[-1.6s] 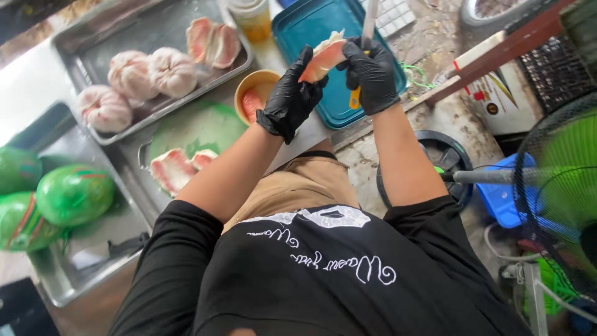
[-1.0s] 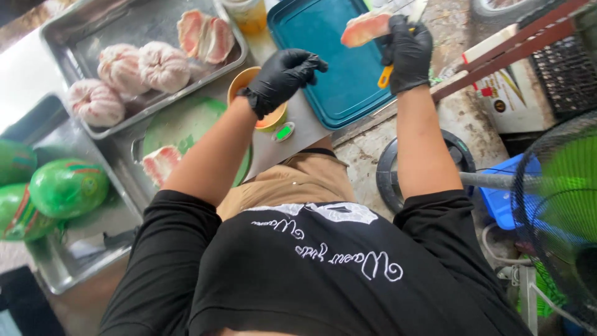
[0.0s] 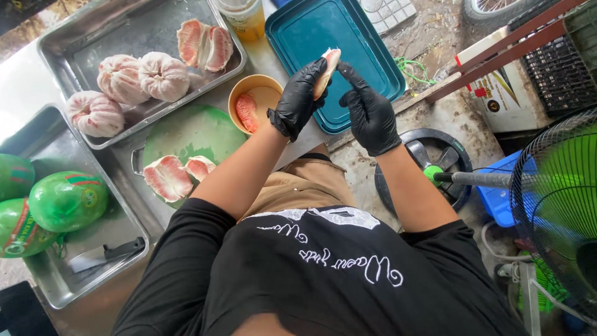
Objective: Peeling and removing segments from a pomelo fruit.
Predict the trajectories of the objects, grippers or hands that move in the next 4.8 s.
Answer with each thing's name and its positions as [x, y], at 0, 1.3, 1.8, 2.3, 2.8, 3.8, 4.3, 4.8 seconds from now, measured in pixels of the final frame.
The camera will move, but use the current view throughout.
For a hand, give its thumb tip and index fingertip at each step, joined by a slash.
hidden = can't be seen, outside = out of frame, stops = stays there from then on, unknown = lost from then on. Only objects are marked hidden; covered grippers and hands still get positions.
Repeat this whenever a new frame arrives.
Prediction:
yellow-handled knife: hidden [332, 83] [339, 84] [331, 73] [346, 74] [324, 68] [316, 67] [321, 70]
pink pomelo segment: [326, 72] [332, 70] [326, 70] [329, 76] [320, 76] [319, 80] [319, 80] [312, 79]
left hand: [320, 59]/[328, 72] [324, 72]/[332, 71] [320, 67]/[330, 71] [319, 69]/[329, 75] [314, 67]/[326, 72] [313, 67]/[324, 63] [312, 61]/[324, 65] [304, 61]/[318, 60]
right hand: [351, 91]/[347, 70] [340, 95]/[352, 57] [341, 89]/[353, 51] [336, 84]/[344, 48] [342, 79]/[347, 43] [328, 78]/[328, 42] [325, 82]/[328, 43] [327, 77]/[326, 42]

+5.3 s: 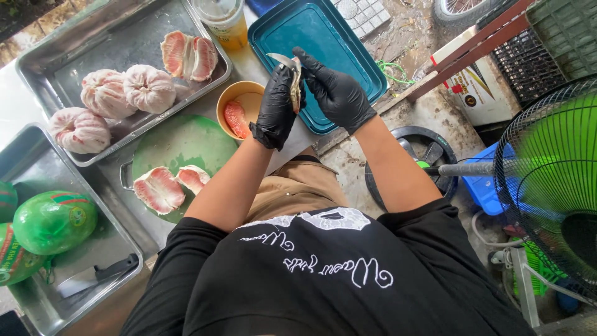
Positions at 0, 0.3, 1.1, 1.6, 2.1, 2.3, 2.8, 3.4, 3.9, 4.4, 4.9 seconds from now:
yellow-handled knife: [298, 67] [306, 59] [330, 88] [256, 104] [182, 120] [197, 124] [227, 121] [239, 111] [250, 101] [267, 100] [337, 51]
pink pomelo segment: [296, 84] [296, 85] [296, 99] [253, 88] [164, 128] [164, 136] [179, 117] [212, 91] [221, 84] [240, 85] [242, 97]
left hand: [285, 66]/[297, 68] [289, 65]/[301, 69] [283, 54]/[307, 85] [229, 71]/[252, 81] [153, 127]/[165, 112] [151, 134]/[166, 126] [164, 114]/[178, 105] [214, 89]/[207, 77] [209, 74]/[225, 66] [238, 77]/[246, 82] [237, 86]/[249, 89]
right hand: [305, 79]/[298, 48] [310, 68]/[301, 53] [320, 89]/[312, 75] [258, 90]/[259, 88] [176, 129]/[177, 130] [181, 124]/[182, 128] [213, 100]/[216, 106] [221, 115]/[228, 110] [237, 111]/[237, 106] [258, 105]/[255, 100] [338, 63]/[338, 57]

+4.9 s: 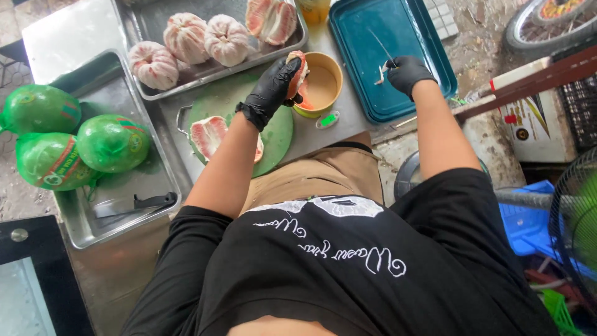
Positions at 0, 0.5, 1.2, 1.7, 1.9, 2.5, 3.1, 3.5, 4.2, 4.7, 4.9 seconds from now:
yellow-handled knife: [389, 58] [399, 59] [396, 61] [368, 70] [369, 66] [369, 65] [364, 52] [354, 65] [403, 49] [393, 65] [402, 65]
pink pomelo segment: [297, 75] [337, 85] [353, 51] [341, 61] [340, 67] [335, 60] [337, 66] [315, 53] [327, 64] [308, 84] [312, 89]
pale pomelo membrane: hidden hidden hidden hidden hidden hidden hidden [334, 70] [390, 45] [369, 86] [369, 86]
left hand: [296, 62]/[304, 69] [329, 97]/[333, 86] [348, 65]/[340, 26] [334, 47]/[349, 40] [335, 47]/[354, 44] [329, 47]/[339, 44] [333, 51]/[335, 60] [307, 46]/[313, 34] [331, 48]/[334, 61] [310, 70]/[314, 78] [308, 90]/[309, 89]
right hand: [387, 70]/[388, 65] [387, 81]/[396, 75] [363, 72]/[371, 56] [347, 78]/[348, 71] [348, 75]/[348, 71] [352, 67]/[350, 69] [344, 54]/[339, 47] [347, 65]/[335, 56] [382, 47]/[378, 49] [378, 71]/[398, 61] [385, 69]/[400, 60]

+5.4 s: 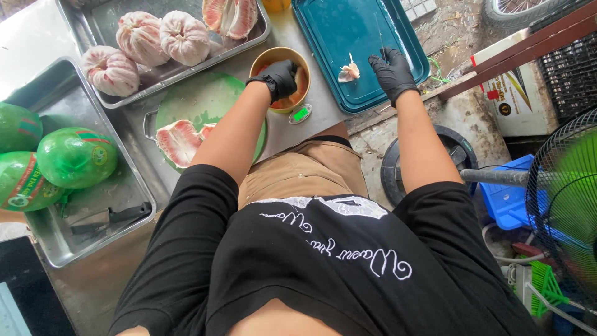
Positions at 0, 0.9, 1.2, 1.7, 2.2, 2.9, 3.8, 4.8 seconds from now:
yellow-handled knife: [383, 51] [376, 53] [354, 63] [381, 62] [391, 49] [302, 89] [351, 104] [350, 67]
pink pomelo segment: [298, 84] [298, 92] [300, 94] [302, 92] [312, 96] hidden hidden hidden
pomelo segment with thick white pith: [207, 131] [207, 131] [207, 131] [207, 131] [207, 131] [227, 140] [331, 52] [360, 59]
left hand: [299, 78]/[296, 79] [291, 103]/[292, 89] [297, 100]/[296, 83] [288, 108]/[293, 101] [208, 120]/[192, 99] [253, 140]/[251, 122] [317, 35]/[339, 30] [335, 45]/[352, 50]
right hand: [371, 56]/[380, 49] [365, 60]/[374, 57] [350, 72]/[358, 66] [374, 73]/[378, 67] [380, 55]/[384, 42] [296, 96]/[285, 81] [357, 114]/[358, 76] [358, 89]/[360, 50]

